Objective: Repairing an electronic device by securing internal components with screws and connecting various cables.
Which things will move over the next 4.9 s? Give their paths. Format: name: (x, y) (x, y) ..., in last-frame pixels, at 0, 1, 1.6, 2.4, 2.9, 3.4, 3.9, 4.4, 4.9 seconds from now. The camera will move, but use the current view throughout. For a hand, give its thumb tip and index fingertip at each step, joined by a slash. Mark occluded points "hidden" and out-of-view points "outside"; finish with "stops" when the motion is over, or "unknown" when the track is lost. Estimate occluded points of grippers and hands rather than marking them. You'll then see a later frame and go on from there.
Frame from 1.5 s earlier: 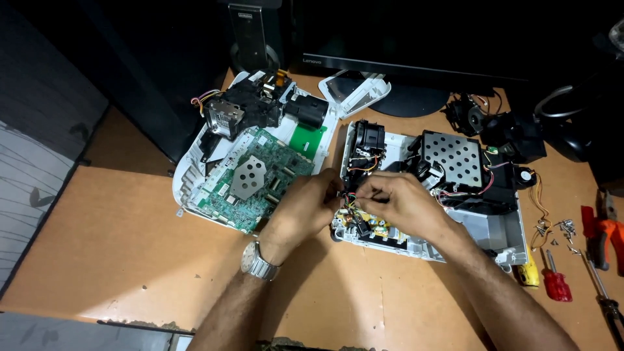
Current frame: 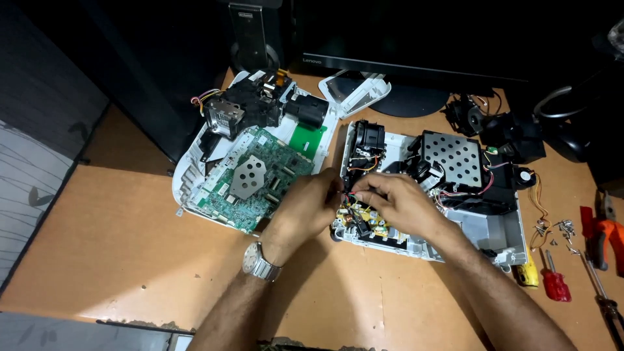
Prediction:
thin green wire: (349, 198) (349, 197) (349, 197) (350, 200) (351, 201) (352, 200) (353, 199) (377, 204) (375, 202)
left hand: (341, 196)/(341, 188) (341, 194)/(354, 191) (341, 194)/(348, 192) (340, 194)/(348, 193) (343, 195)/(350, 194) (341, 196)/(348, 192) (337, 198)/(344, 191) (355, 195)/(359, 188) (359, 196)/(365, 190)
right hand: (359, 195)/(352, 193) (362, 195)/(356, 193) (355, 192)/(352, 189) (362, 202)/(353, 198) (362, 210)/(355, 197) (365, 200)/(358, 199) (368, 200)/(360, 196) (395, 198)/(388, 201) (388, 200)/(383, 202)

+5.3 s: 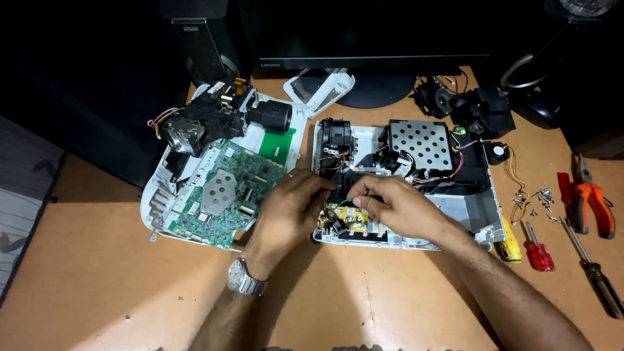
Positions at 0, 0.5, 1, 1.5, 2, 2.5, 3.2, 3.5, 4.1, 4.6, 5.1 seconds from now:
small silver screw: hidden hidden hidden hidden hidden hidden hidden hidden (507, 202) (432, 236) (386, 185)
thin green wire: (345, 202) (349, 205) (339, 205) (327, 205) hidden hidden hidden hidden hidden hidden hidden
left hand: (327, 193)/(334, 189) (346, 207)/(343, 205) (344, 200)/(336, 202) (312, 190)/(316, 185) (340, 211)/(335, 210) (335, 194)/(335, 192) (344, 193)/(347, 192) (343, 194)/(344, 195) (377, 225)/(421, 218) (433, 239)/(440, 234) (376, 190)/(377, 181)
right hand: (357, 200)/(354, 205) (354, 203)/(352, 207) (355, 201)/(348, 199) (340, 204)/(339, 202) (342, 204)/(344, 201) (456, 191)/(454, 178) (551, 208)/(541, 207) (527, 196)/(520, 190) (506, 200)/(509, 206) (431, 237)/(420, 239) (513, 215)/(515, 209)

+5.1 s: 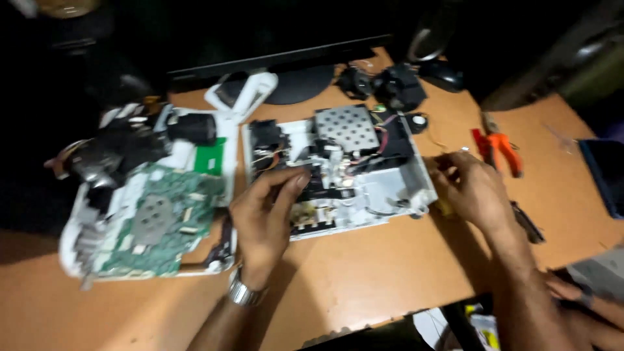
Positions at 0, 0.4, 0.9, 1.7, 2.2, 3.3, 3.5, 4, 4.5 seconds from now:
yellow-handled screwdriver: (442, 203) (448, 210) (507, 200) (462, 196) (457, 197) (459, 203) (462, 207) (456, 208) (438, 177)
small silver screw: (309, 173) (284, 160) (304, 178) (330, 197) (330, 197) (334, 192) (335, 194) (334, 194) (312, 181)
left hand: (301, 180)/(300, 171) (282, 169)/(279, 156) (300, 181)/(300, 180) (317, 182)/(329, 200) (318, 183)/(329, 197) (325, 187)/(333, 196) (325, 186)/(332, 198) (325, 186)/(334, 195) (304, 166)/(312, 185)
right hand: (437, 175)/(439, 169) (434, 172)/(428, 165) (502, 200)/(492, 166) (432, 198)/(428, 194) (423, 199)/(422, 193) (425, 204)/(422, 197) (426, 206)/(425, 200) (422, 207)/(419, 201) (389, 184)/(373, 177)

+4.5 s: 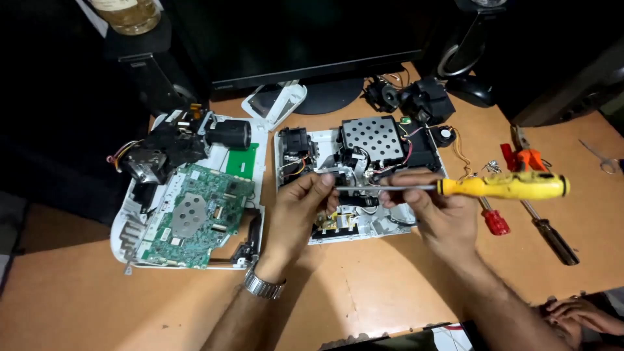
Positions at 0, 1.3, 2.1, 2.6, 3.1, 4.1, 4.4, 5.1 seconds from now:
yellow-handled screwdriver: (458, 187) (444, 175) (432, 176) (418, 178) (389, 177) (348, 181) (340, 178) (331, 174)
left hand: (328, 174)/(335, 192) (306, 202)/(306, 202) (312, 199)/(311, 203) (314, 201)/(309, 200) (315, 204)/(311, 207) (314, 201)/(309, 204) (316, 198)/(314, 205) (309, 199)/(312, 195)
right hand: (409, 193)/(395, 186) (399, 184)/(389, 181) (390, 183)/(380, 181) (378, 189)/(371, 187) (355, 195)/(352, 193) (331, 196)/(345, 206) (330, 198)/(332, 203) (324, 196)/(333, 195)

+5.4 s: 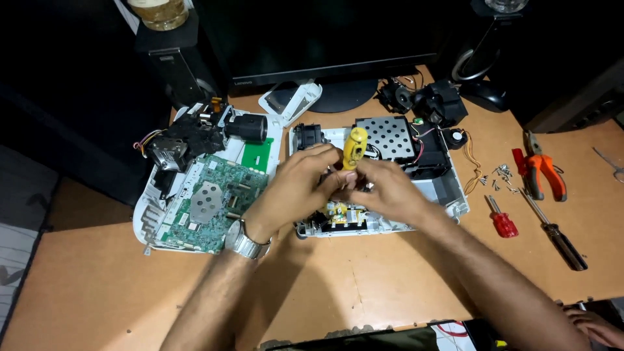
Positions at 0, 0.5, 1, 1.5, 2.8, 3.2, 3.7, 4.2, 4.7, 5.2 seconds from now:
yellow-handled screwdriver: (350, 160) (354, 165) (341, 170) (333, 172) (336, 167) (350, 186) (344, 177) (337, 169) stops
left hand: (347, 176)/(342, 181) (323, 189)/(331, 185) (328, 208)/(321, 209) (319, 203)/(316, 211) (321, 200)/(316, 208) (317, 214)/(317, 215) (325, 210)/(312, 211) (321, 208)/(315, 220) stops
right hand: (342, 192)/(342, 180) (355, 158)/(346, 142) (339, 168)/(335, 154) (327, 164)/(315, 141) (340, 177)/(340, 151) (335, 147)/(348, 142) (315, 157)/(328, 134) (350, 178)/(332, 149) (315, 164)/(368, 141) (327, 153)/(357, 141)

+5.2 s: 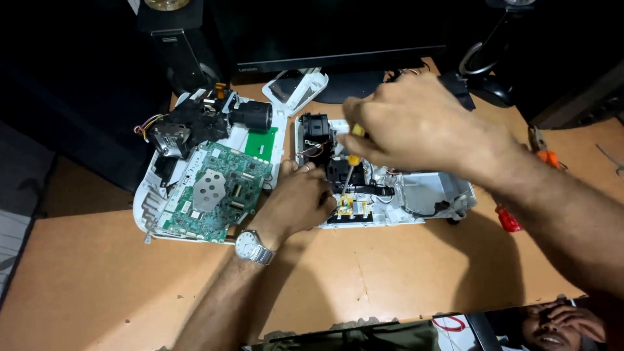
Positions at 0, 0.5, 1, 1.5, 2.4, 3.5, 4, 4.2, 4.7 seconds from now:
yellow-handled screwdriver: (355, 156) (351, 156) (351, 156) (356, 150) (395, 134) (476, 217) stops
left hand: (332, 199)/(324, 207) (333, 199)/(325, 206) (333, 197)/(325, 208) (334, 198)/(324, 205) (333, 202)/(325, 203) (332, 189)/(331, 187) (288, 185)/(302, 172) (288, 188)/(300, 176) (297, 191)/(303, 186)
right hand: (344, 136)/(374, 125) (360, 156)/(346, 128) (339, 148)/(361, 131) (331, 175)/(378, 136) (396, 121)/(406, 104) (462, 224)/(471, 213) (460, 220)/(465, 204) (361, 233)/(354, 211) (327, 210)/(320, 198)

